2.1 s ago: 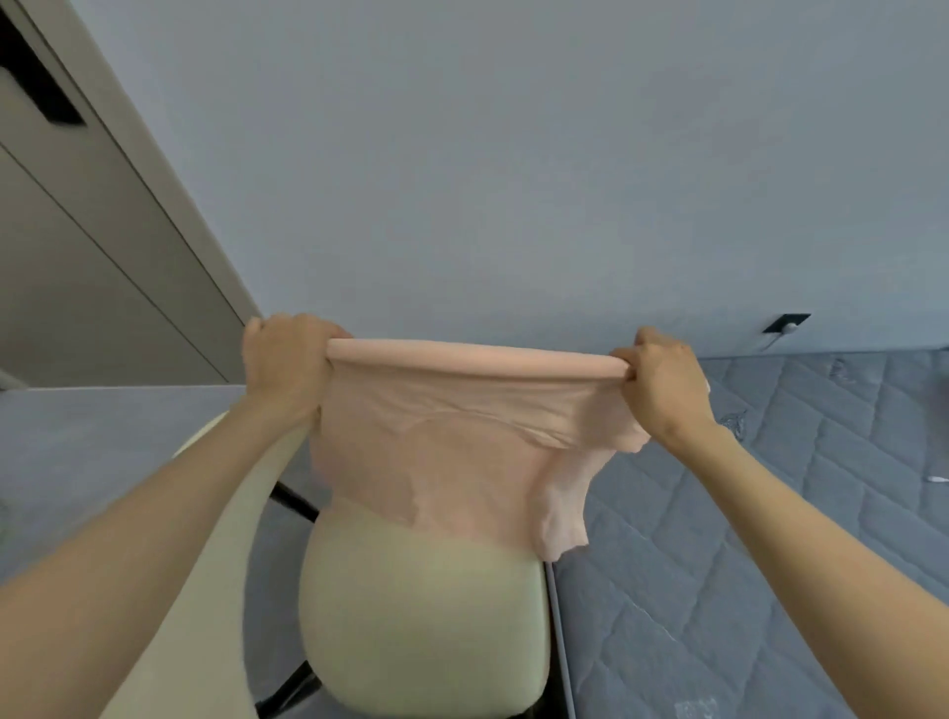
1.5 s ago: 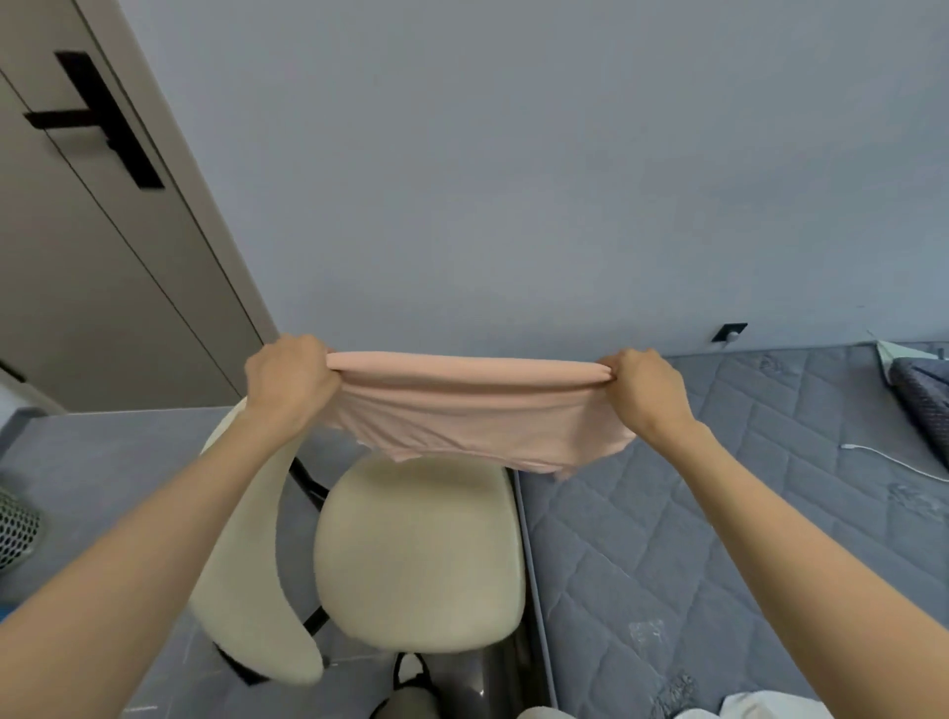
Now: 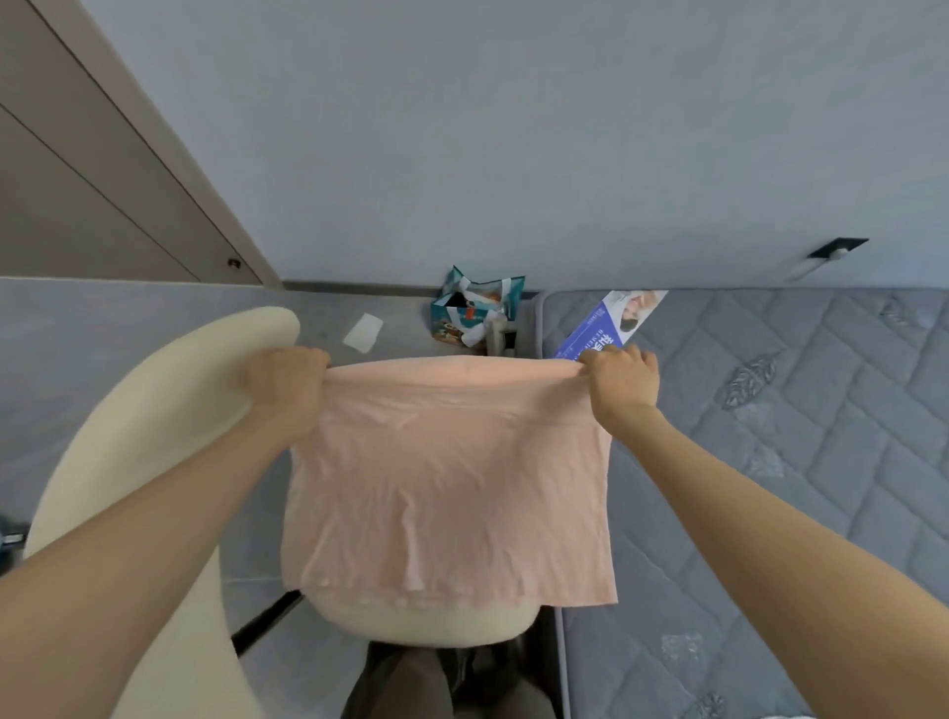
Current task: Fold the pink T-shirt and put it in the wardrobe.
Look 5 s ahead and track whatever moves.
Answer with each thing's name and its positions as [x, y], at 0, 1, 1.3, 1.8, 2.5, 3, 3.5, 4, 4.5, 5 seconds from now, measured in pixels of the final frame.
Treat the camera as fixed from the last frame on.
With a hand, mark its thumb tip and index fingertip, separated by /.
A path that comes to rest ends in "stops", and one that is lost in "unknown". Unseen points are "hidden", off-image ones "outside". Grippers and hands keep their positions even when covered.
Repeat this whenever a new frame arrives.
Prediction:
pink T-shirt: [452, 474] [453, 490] [451, 493] [454, 495] [455, 493] [446, 510] [450, 513] [446, 518] [437, 487] [447, 391]
left hand: [306, 376]/[319, 375] [317, 536]/[351, 484] [354, 555]/[356, 503] [435, 467]/[428, 431] [462, 425]/[461, 412] [396, 513]/[396, 505] [387, 450]/[390, 466] [410, 496]/[393, 449] [352, 424]/[339, 428] [350, 453]/[365, 446]
right hand: [609, 381]/[588, 363] [583, 573]/[542, 530] [562, 557]/[534, 536] [496, 463]/[495, 431] [497, 586]/[482, 547] [527, 477]/[512, 478] [495, 452]/[514, 466] [497, 482]/[481, 438] [512, 404]/[517, 393] [553, 442]/[541, 420]

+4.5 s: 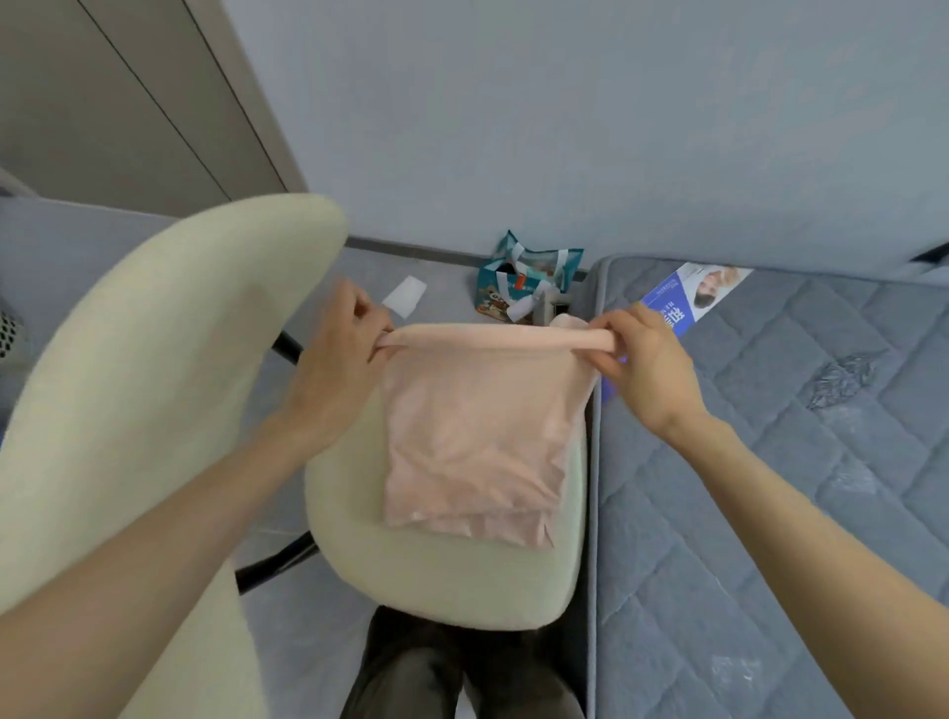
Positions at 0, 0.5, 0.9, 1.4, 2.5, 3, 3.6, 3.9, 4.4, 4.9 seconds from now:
pink T-shirt: [482, 427] [508, 312] [494, 483] [491, 482] [490, 474] [538, 577] hidden hidden hidden hidden
left hand: [393, 342]/[378, 342] [387, 371]/[406, 366] [400, 567]/[410, 565] [390, 451]/[390, 448] [410, 439]/[408, 464] [402, 526]/[400, 569] unknown
right hand: [581, 342]/[587, 333] [630, 389]/[618, 361] [593, 573]/[589, 562] [562, 438]/[574, 415] [551, 434]/[560, 447] [655, 518]/[694, 561] unknown

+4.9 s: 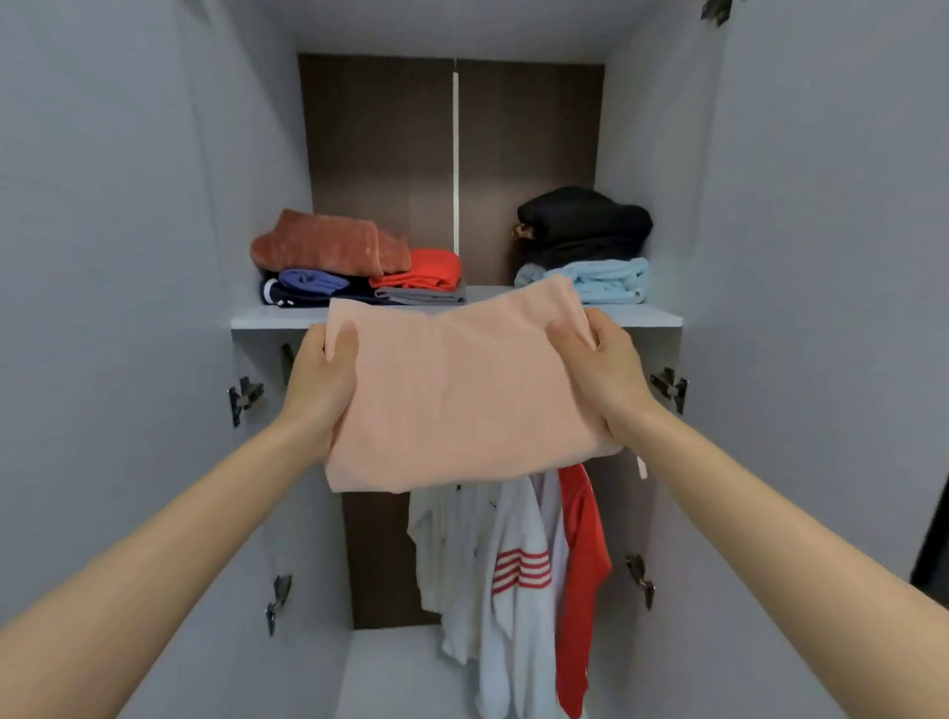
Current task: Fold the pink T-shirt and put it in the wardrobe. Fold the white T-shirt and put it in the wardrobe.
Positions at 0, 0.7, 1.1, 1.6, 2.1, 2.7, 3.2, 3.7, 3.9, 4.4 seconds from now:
pink T-shirt: [464, 393] [387, 223] [349, 221] [338, 240] [344, 241] [338, 226] [338, 226] [338, 226] [338, 226] hidden
left hand: [345, 320]/[356, 331] [313, 169]/[314, 177] [293, 174]/[281, 175] [328, 206]/[329, 215] [325, 211]/[331, 219] [385, 217]/[392, 201] [465, 277]/[467, 255] [526, 439]/[543, 413] [597, 556]/[621, 524] outside
right hand: [558, 322]/[561, 343] [450, 189]/[450, 194] [397, 201]/[396, 207] [347, 215]/[350, 206] [359, 216]/[358, 221] [441, 225]/[436, 216] [542, 291]/[533, 281] [630, 474]/[616, 454] [745, 645]/[726, 608] unknown

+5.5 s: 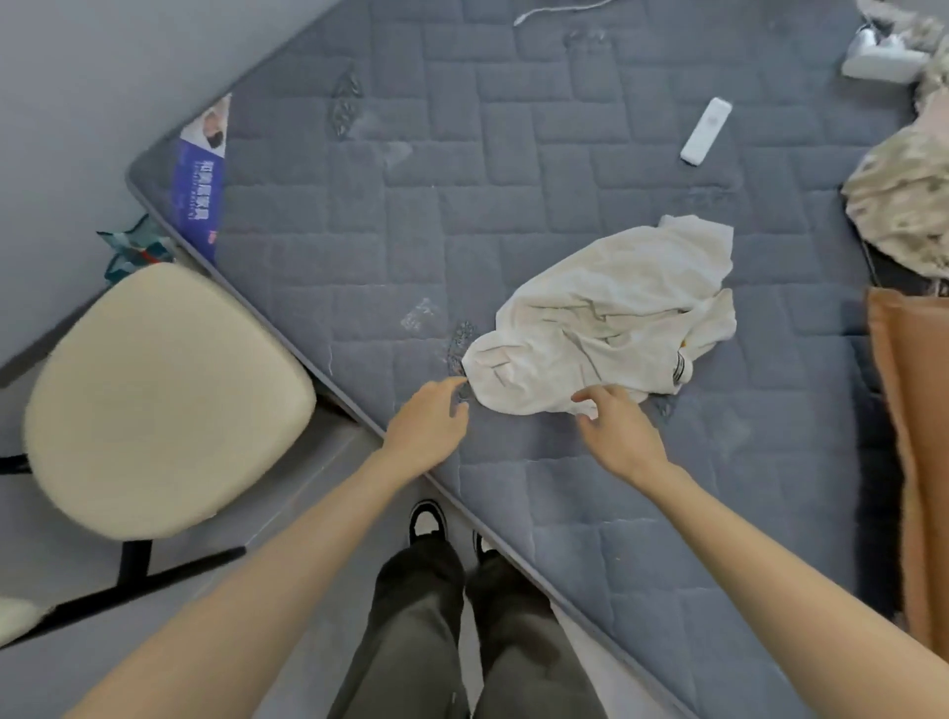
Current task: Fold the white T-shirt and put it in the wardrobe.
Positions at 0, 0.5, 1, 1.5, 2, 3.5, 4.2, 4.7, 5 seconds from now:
white T-shirt: [608, 314] [603, 322] [565, 341] [541, 340] [535, 363] [427, 372] hidden outside outside
left hand: [463, 399]/[464, 372] [508, 395]/[504, 361] [390, 391]/[404, 380] [526, 439]/[521, 399] [393, 455]/[412, 431] [198, 388]/[218, 373] unknown
right hand: [583, 410]/[577, 394] [577, 417]/[576, 391] [574, 430]/[572, 382] [587, 418]/[590, 383] [523, 460]/[514, 444] [519, 327]/[521, 323] outside outside outside

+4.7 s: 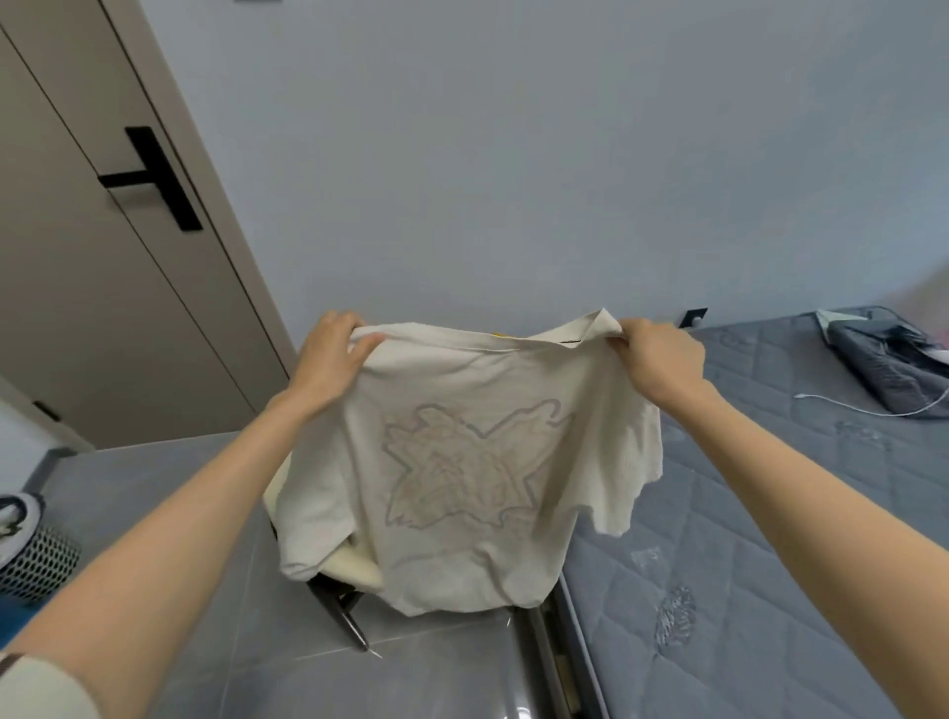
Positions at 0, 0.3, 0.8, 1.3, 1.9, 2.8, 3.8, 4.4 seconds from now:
white T-shirt: [467, 460] [463, 419] [427, 235] [488, 312] [518, 472] [504, 486] [480, 492] [488, 489]
left hand: [380, 330]/[365, 336] [374, 269]/[373, 270] [318, 94]/[312, 93] [426, 298]/[420, 297] [516, 562]/[509, 562] [425, 554]/[404, 554] [394, 579]/[383, 565] [398, 554]/[396, 554]
right hand: [623, 331]/[622, 348] [576, 293]/[562, 297] [537, 115]/[521, 113] [583, 296]/[590, 308] [618, 529]/[626, 523] [504, 511]/[494, 513] [422, 511]/[399, 524] [413, 507]/[398, 514]

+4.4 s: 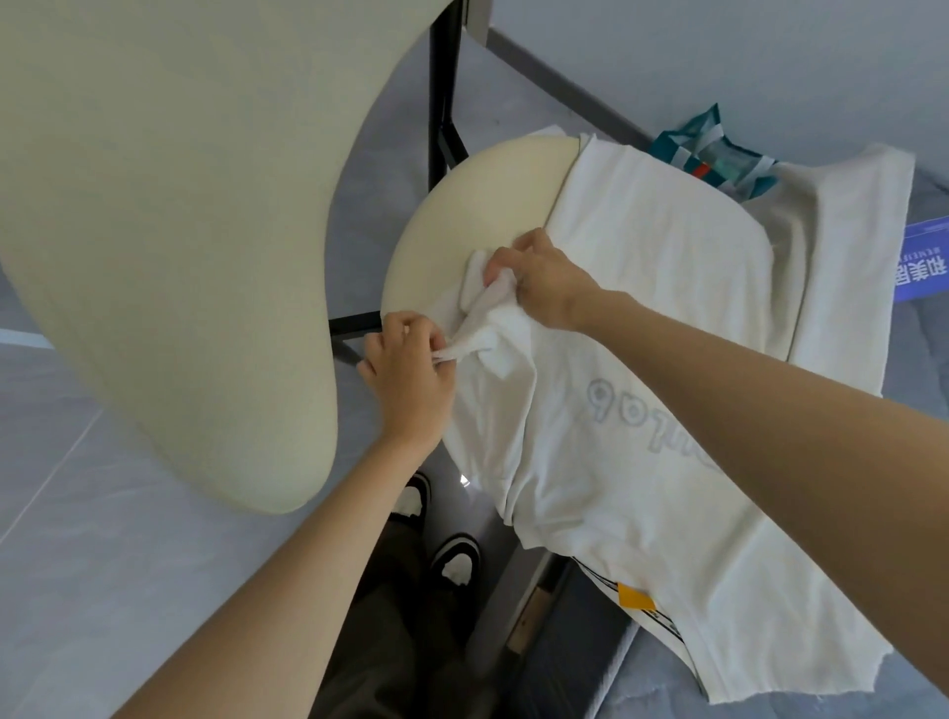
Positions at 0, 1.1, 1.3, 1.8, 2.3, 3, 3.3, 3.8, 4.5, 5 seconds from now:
white T-shirt: [682, 385] [716, 412] [715, 396] [713, 393] [705, 391] [709, 387] [731, 395] [749, 443] [906, 515] [814, 425]
left hand: [442, 347]/[438, 347] [659, 564]/[683, 550] [530, 514]/[540, 445] [462, 473]/[458, 466] [460, 451]/[465, 445] [510, 445]/[514, 418] [666, 461]/[676, 430] [912, 517]/[912, 488] outside [883, 409]/[897, 432]
right hand: [523, 289]/[489, 279] [741, 379]/[713, 381] [660, 389]/[706, 397] [670, 433]/[685, 404] [577, 300]/[568, 304] [660, 347]/[637, 316] [845, 515]/[845, 486] [858, 623]/[873, 668] outside [857, 636]/[840, 610]

